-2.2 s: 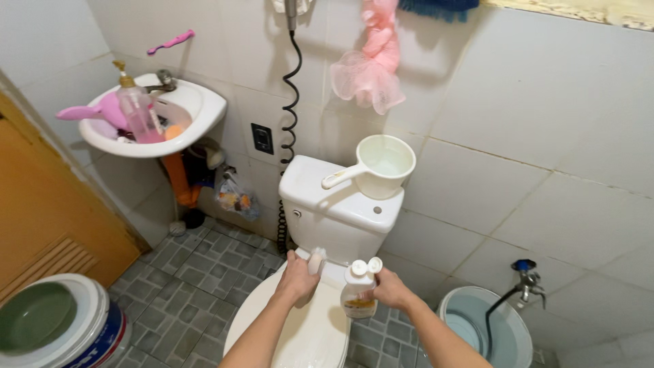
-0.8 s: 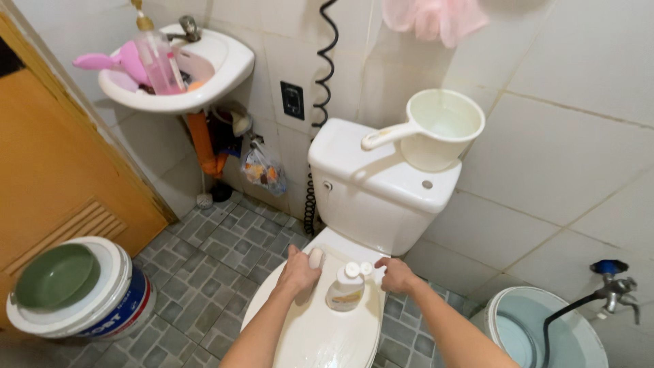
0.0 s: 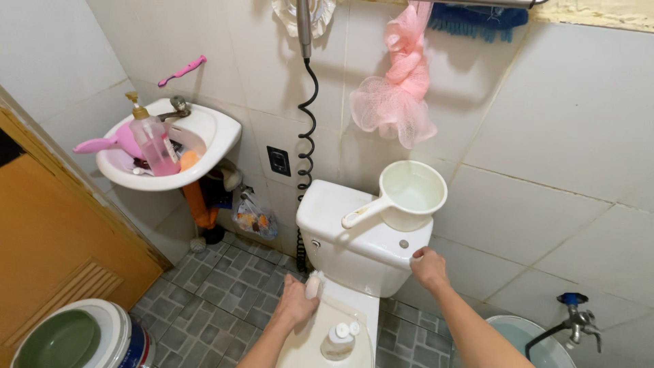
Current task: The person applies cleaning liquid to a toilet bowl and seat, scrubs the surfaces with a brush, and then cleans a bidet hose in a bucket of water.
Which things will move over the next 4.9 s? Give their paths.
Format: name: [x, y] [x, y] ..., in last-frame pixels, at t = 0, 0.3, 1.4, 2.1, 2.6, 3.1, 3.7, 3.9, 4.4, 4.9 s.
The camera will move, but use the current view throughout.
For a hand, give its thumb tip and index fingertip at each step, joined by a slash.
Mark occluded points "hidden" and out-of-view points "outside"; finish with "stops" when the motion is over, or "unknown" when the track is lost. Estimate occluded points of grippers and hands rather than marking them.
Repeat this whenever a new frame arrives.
pale scrub brush with white bristles: [312, 290] [311, 287] [316, 294] [277, 300] [259, 297] [272, 283] [281, 276] [281, 274] [321, 273] [431, 319]
left hand: [317, 299]/[305, 290] [317, 296]/[305, 293] [324, 301]/[312, 294] [280, 309]/[270, 303] [263, 303]/[252, 296] [275, 288]/[264, 281] [285, 283]/[272, 274] [287, 276]/[273, 265] [329, 268]/[316, 261] [433, 296]/[417, 298]
right hand: [411, 262]/[415, 255] [401, 256]/[402, 241] [396, 260]/[394, 255] [282, 274]/[281, 275] [185, 147]/[184, 145] [223, 175]/[220, 177] [263, 184]/[259, 185] [278, 190]/[275, 189] [360, 223]/[354, 221] [470, 322]/[463, 298]

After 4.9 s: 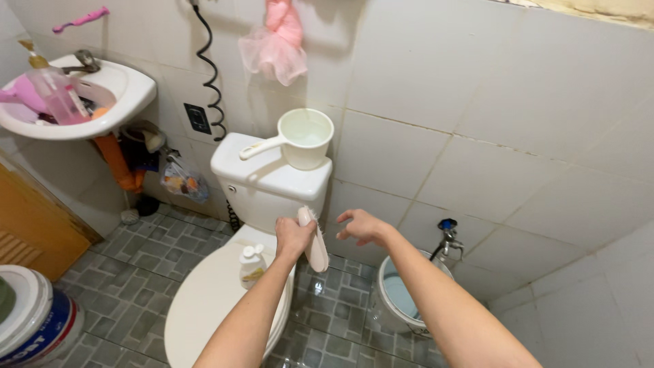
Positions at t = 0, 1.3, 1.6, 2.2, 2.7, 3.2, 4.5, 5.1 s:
white cleaner bottle with yellow label: [252, 267] [252, 267] [254, 268] hidden hidden hidden [388, 275] [355, 277]
pale scrub brush with white bristles: [314, 240] [316, 250] [312, 257] [318, 258] [330, 265] [332, 249] [411, 238] [373, 237]
left hand: [314, 221]/[304, 226] [288, 228]/[279, 229] [258, 266]/[233, 248] [265, 261]/[262, 249] [254, 265]/[256, 256] [266, 262]/[272, 256] [411, 222]/[401, 227] [366, 237]/[361, 244]
right hand: [340, 236]/[340, 221] [312, 260]/[328, 247] [308, 266]/[323, 256] [324, 254]/[326, 261] [325, 263]/[326, 241] [333, 260]/[324, 260] [384, 271]/[406, 254] [353, 277]/[372, 251]

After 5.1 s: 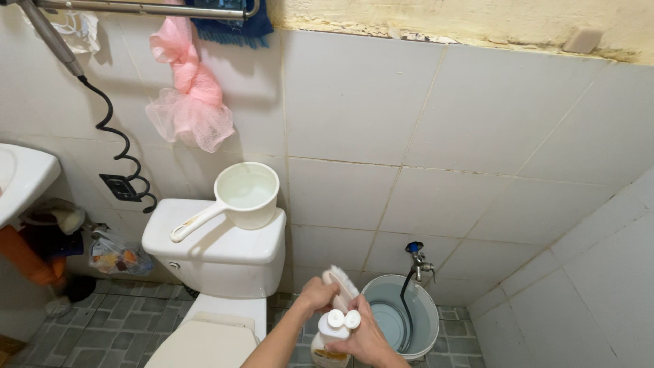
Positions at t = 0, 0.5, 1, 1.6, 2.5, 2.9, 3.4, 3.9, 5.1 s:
white cleaner bottle with yellow label: [331, 342] [362, 328] [380, 261] [361, 247] [382, 243] [382, 249] [355, 263] [293, 295] [201, 359]
pale scrub brush with white bristles: [342, 287] [308, 291] [304, 298] [307, 300] [304, 299] [301, 297] [286, 295] [240, 306] [169, 307]
left hand: [336, 286]/[332, 293] [295, 286]/[294, 279] [290, 302]/[295, 291] [291, 300]/[296, 289] [289, 300]/[294, 288] [285, 300]/[291, 286] [271, 300]/[275, 285] [224, 314]/[228, 299] [169, 320]/[163, 315]
right hand: [328, 348]/[345, 309] [342, 309]/[346, 287] [340, 290]/[330, 271] [320, 291]/[317, 264] [343, 284]/[338, 260] [340, 289]/[337, 265] [310, 290]/[309, 267] [267, 302]/[258, 273] [208, 358]/[197, 339]

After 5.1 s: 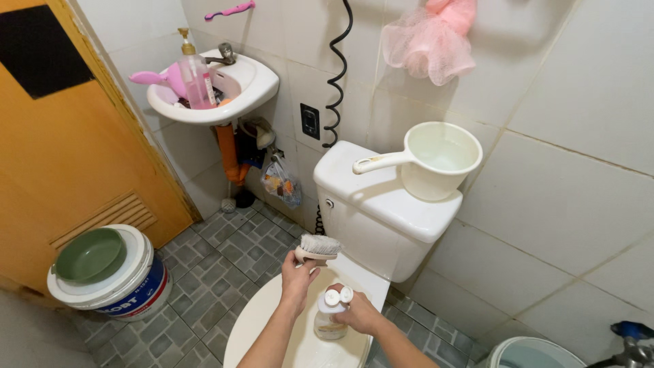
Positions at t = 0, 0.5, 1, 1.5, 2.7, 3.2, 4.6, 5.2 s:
pale scrub brush with white bristles: [318, 248] [321, 247] [328, 246] [397, 255] [422, 144] [414, 154] [433, 164] [433, 164]
left hand: [314, 261]/[310, 254] [315, 258]/[312, 253] [324, 256]/[321, 251] [389, 243]/[388, 256] [383, 148]/[379, 154] [399, 165]/[393, 152] [509, 187]/[518, 166] [560, 309]/[562, 293]
right hand: [334, 319]/[329, 294] [331, 321]/[329, 293] [376, 315]/[369, 293] [416, 304]/[417, 260] [440, 162]/[440, 140] [434, 164]/[428, 152] [522, 207]/[520, 181] outside

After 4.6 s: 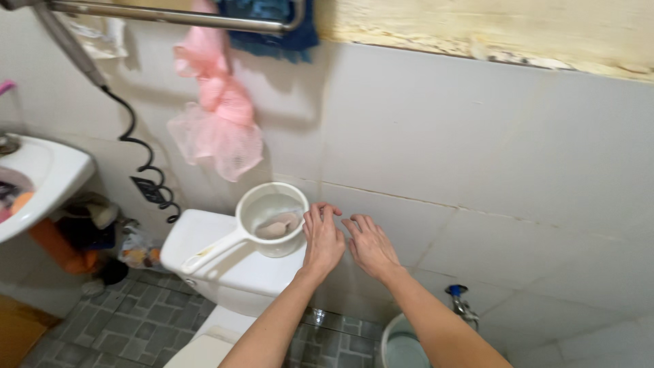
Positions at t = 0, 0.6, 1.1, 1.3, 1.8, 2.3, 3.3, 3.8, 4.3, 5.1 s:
dark flexible faucet hose: hidden [471, 354] [471, 354] [471, 354] [471, 354] [471, 354] [471, 354] [466, 329] [468, 322] [440, 343]
left hand: [335, 233]/[338, 214] [399, 306]/[398, 292] [400, 323]/[395, 301] [400, 320]/[395, 294] [410, 321]/[404, 294] [424, 328]/[420, 303] [425, 323]/[418, 298] [421, 319]/[416, 299] [419, 317]/[416, 303] [407, 360]/[403, 335]
right hand: [351, 243]/[345, 221] [487, 313]/[480, 298] [498, 338]/[490, 323] [497, 338]/[492, 324] [489, 337]/[493, 314] [488, 342]/[500, 317] [476, 339]/[495, 319] [444, 328]/[463, 316] [447, 325]/[458, 309] [424, 335]/[419, 336]

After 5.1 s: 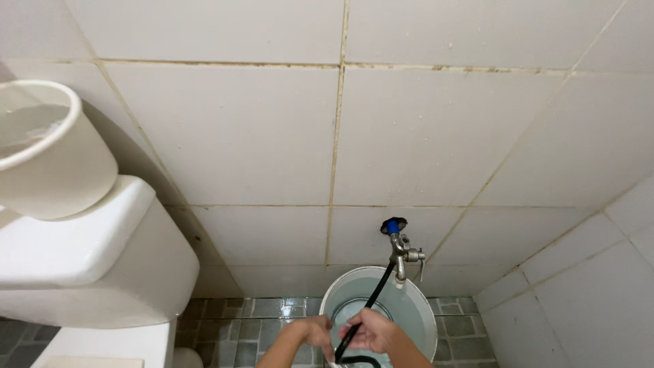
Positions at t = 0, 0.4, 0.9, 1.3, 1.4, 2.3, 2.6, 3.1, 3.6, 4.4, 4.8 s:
dark flexible faucet hose: [354, 327] [345, 313] [373, 320] [370, 293] [365, 284] [375, 296] [456, 263] [597, 354] hidden hidden hidden
left hand: [330, 360]/[326, 326] [346, 325]/[347, 323] [362, 282]/[355, 272] [354, 275]/[353, 279] [344, 274]/[341, 279] [349, 230]/[359, 236] [405, 258]/[418, 263] [340, 202]/[366, 221] [423, 239]/[437, 232] outside outside
right hand: [352, 319]/[347, 322] [367, 296]/[359, 294] [350, 319]/[349, 316] [389, 251]/[377, 262] [396, 251]/[382, 258] [402, 230]/[403, 255] [397, 188]/[377, 211] [420, 284]/[395, 300] [432, 164]/[394, 209] [551, 99]/[518, 132] [579, 90]/[545, 109]

